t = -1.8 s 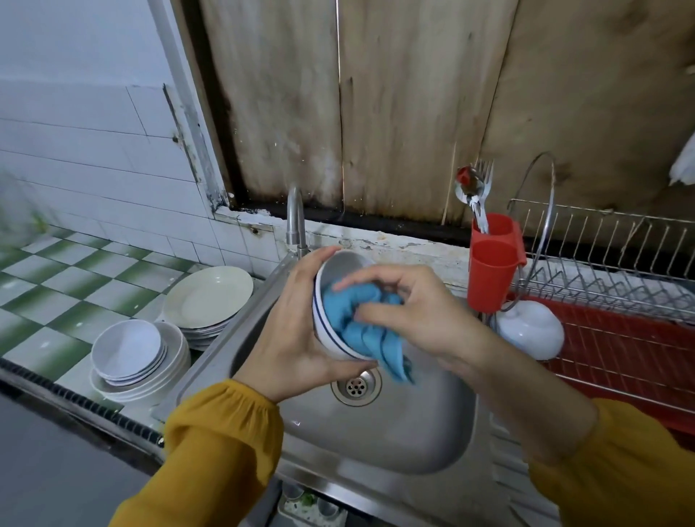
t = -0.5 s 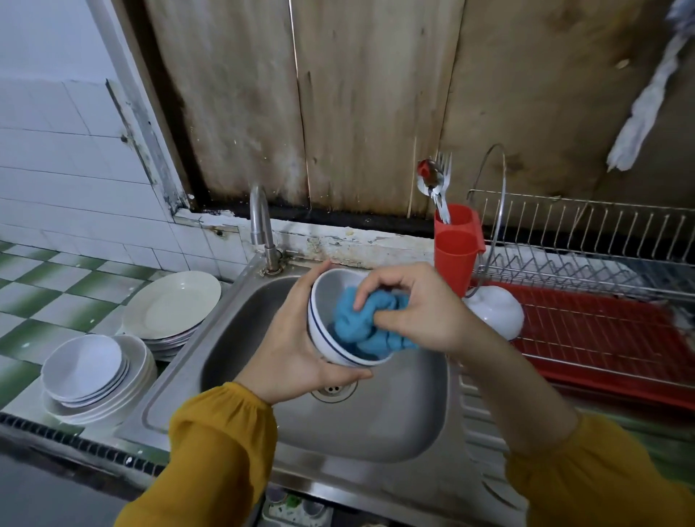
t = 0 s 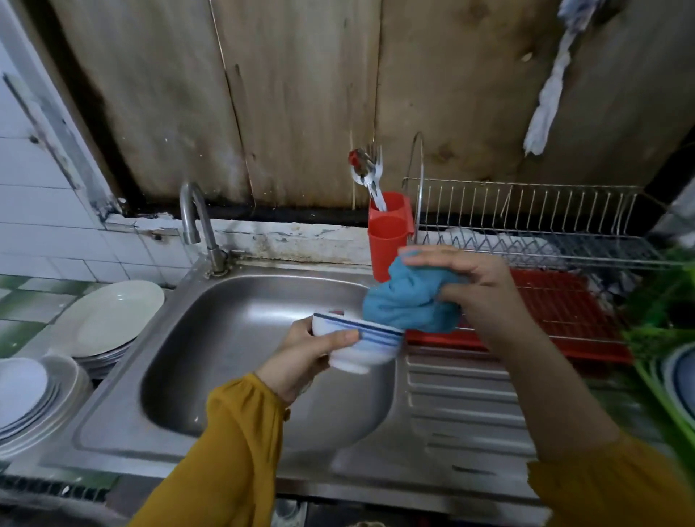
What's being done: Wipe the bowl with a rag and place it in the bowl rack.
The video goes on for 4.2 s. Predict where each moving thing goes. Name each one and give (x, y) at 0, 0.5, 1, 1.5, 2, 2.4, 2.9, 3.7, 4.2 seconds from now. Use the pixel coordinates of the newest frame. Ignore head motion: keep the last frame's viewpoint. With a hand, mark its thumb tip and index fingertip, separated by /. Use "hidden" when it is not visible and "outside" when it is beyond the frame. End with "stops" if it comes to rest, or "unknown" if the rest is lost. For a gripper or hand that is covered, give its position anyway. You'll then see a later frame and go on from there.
blue rag: (413, 297) (490, 313) (512, 310) (502, 336) (502, 328) (498, 326) (500, 329) (385, 353) (137, 335)
white bowl with blue stripes: (357, 341) (445, 329) (467, 314) (468, 294) (470, 287) (470, 281) stops
left hand: (367, 340)/(353, 321) (440, 287)/(468, 336) (479, 275)/(462, 330) (458, 272)/(447, 301) (461, 265)/(446, 280) (466, 290)/(438, 274) (431, 339)/(430, 301) (346, 325)/(338, 306) (96, 352)/(99, 340)
right hand: (439, 300)/(404, 268) (448, 408)/(459, 308) (464, 359)/(484, 284) (470, 323)/(492, 266) (474, 300)/(481, 287) (484, 277)/(486, 281) (487, 283)/(492, 281) (369, 330)/(367, 302) (117, 325)/(105, 297)

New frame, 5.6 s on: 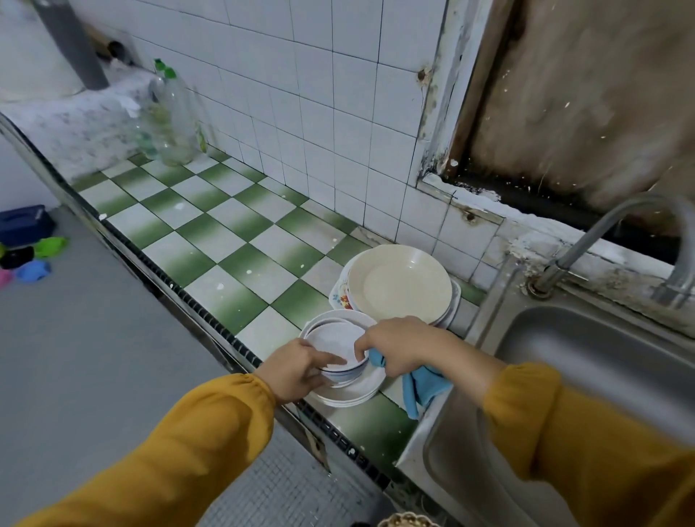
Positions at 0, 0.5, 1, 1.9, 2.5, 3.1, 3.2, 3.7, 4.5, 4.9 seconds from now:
blue rag: (420, 386) (414, 378) (413, 348) outside outside outside outside outside outside outside
white bowl with blue stripes: (337, 348) (343, 358) (340, 339) outside outside outside outside outside outside outside
left hand: (330, 372)/(347, 354) (338, 359)/(349, 332) (320, 320)/(326, 311) outside outside outside outside outside outside outside
right hand: (388, 361)/(356, 354) (386, 357)/(357, 330) (403, 325)/(399, 287) outside outside outside outside outside outside outside

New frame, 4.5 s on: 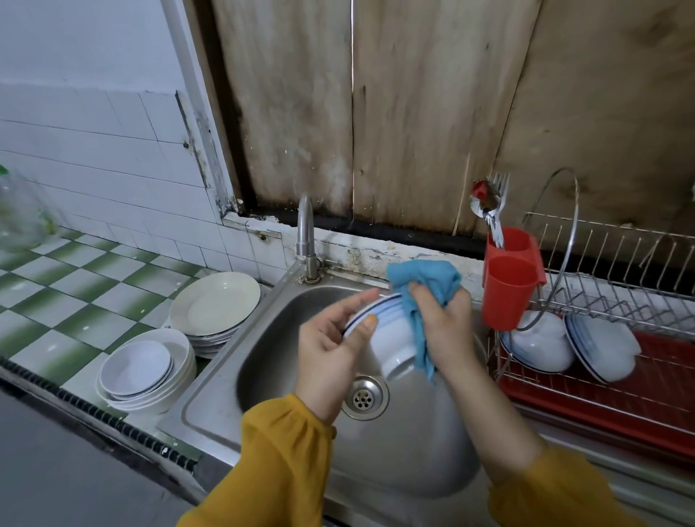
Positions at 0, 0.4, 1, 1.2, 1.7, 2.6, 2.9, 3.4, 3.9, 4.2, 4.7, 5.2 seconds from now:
blue rag: (422, 296) (454, 306) (361, 291) (362, 321) (354, 316) (337, 306) (332, 315) (355, 342) (368, 351) (366, 338) (381, 357) (361, 329)
white bowl with blue stripes: (386, 334) (395, 326) (361, 326) (358, 323) (339, 328) (334, 325) (332, 317) (349, 331) (354, 328) (352, 318) (355, 332) (361, 361)
left hand: (377, 315)/(379, 293) (397, 306)/(376, 296) (400, 366)/(366, 278) (393, 374)/(342, 265) (374, 376)/(329, 274) (372, 362)/(324, 260) (369, 359)/(321, 262) (379, 379)/(332, 273) (377, 387)/(346, 270) (373, 374)/(344, 260) (378, 385)/(347, 277) (376, 414)/(357, 296)
right hand: (405, 279)/(408, 285) (453, 292)/(440, 290) (356, 311)/(346, 274) (361, 331)/(348, 305) (357, 311)/(334, 285) (334, 311)/(315, 274) (308, 313)/(308, 300) (350, 352)/(322, 331) (383, 349)/(353, 346) (352, 351)/(329, 332) (349, 354)/(329, 339) (358, 338)/(346, 337)

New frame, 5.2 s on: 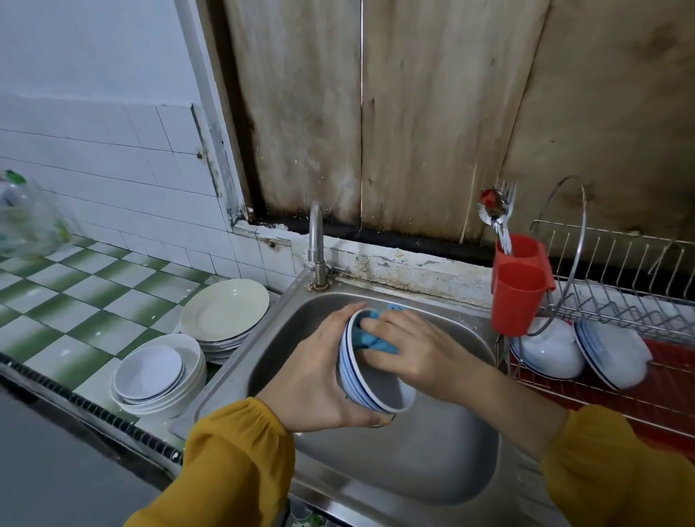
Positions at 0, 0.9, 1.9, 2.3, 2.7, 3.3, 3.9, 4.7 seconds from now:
blue rag: (374, 332) (425, 363) outside outside outside outside outside (556, 444)
white bowl with blue stripes: (374, 364) (419, 365) (677, 406) outside outside (689, 357) (680, 357) (690, 358)
left hand: (390, 415)/(370, 301) (449, 423)/(419, 307) (676, 364)/(669, 408) outside (673, 389)/(616, 329) (637, 378)/(583, 320) (626, 376)/(576, 330) (496, 380)/(502, 359)
right hand: (371, 342)/(359, 341) (407, 342)/(415, 326) (678, 469)/outside (675, 450)/outside (688, 433)/outside (663, 387)/(688, 407) (674, 379)/(680, 356) (529, 392)/(541, 359)

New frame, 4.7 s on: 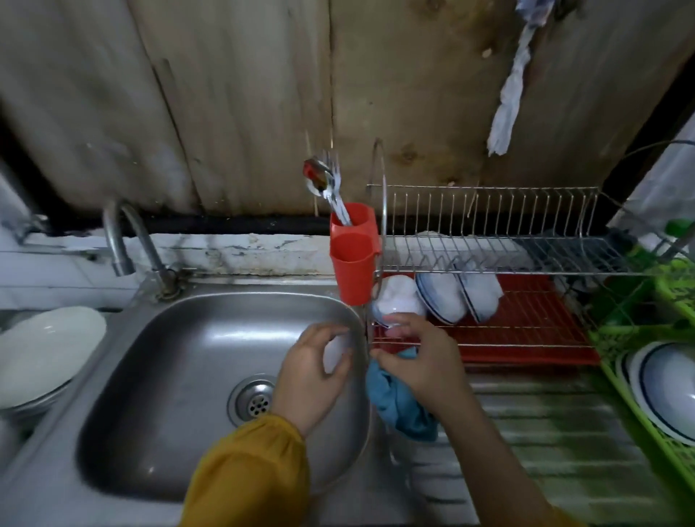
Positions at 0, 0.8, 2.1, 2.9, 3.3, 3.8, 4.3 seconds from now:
blue rag: (399, 398) outside (1, 460) outside outside outside (78, 340)
white bowl with blue stripes: outside outside outside outside outside outside (99, 345)
left hand: (348, 352)/(350, 331) outside outside outside outside outside (38, 333)/(69, 311)
right hand: (373, 356)/(379, 322) outside outside outside outside outside (66, 335)/(73, 304)

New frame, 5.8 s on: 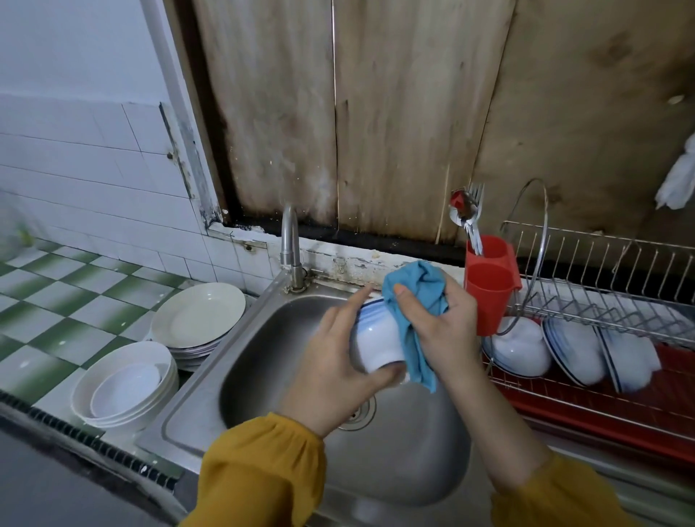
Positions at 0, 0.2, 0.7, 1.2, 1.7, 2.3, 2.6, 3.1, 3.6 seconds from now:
blue rag: (415, 310) (436, 292) (429, 310) (406, 330) (421, 324) (430, 318) (433, 335) (389, 304) (349, 320)
white bowl with blue stripes: (380, 338) (376, 314) (380, 334) (368, 342) (369, 322) (376, 326) (376, 338) (359, 344) (340, 338)
left hand: (407, 372)/(375, 287) (411, 345)/(358, 274) (400, 356)/(377, 306) (401, 377)/(381, 311) (380, 347)/(354, 293) (385, 364)/(367, 302) (385, 365)/(372, 324) (387, 400)/(352, 308) (385, 390)/(332, 288)
right hand: (394, 284)/(405, 274) (419, 268)/(430, 260) (413, 291)/(423, 281) (401, 315)/(388, 285) (399, 306)/(409, 285) (413, 307)/(415, 284) (414, 319)/(420, 296) (383, 268)/(410, 234) (345, 318)/(338, 286)

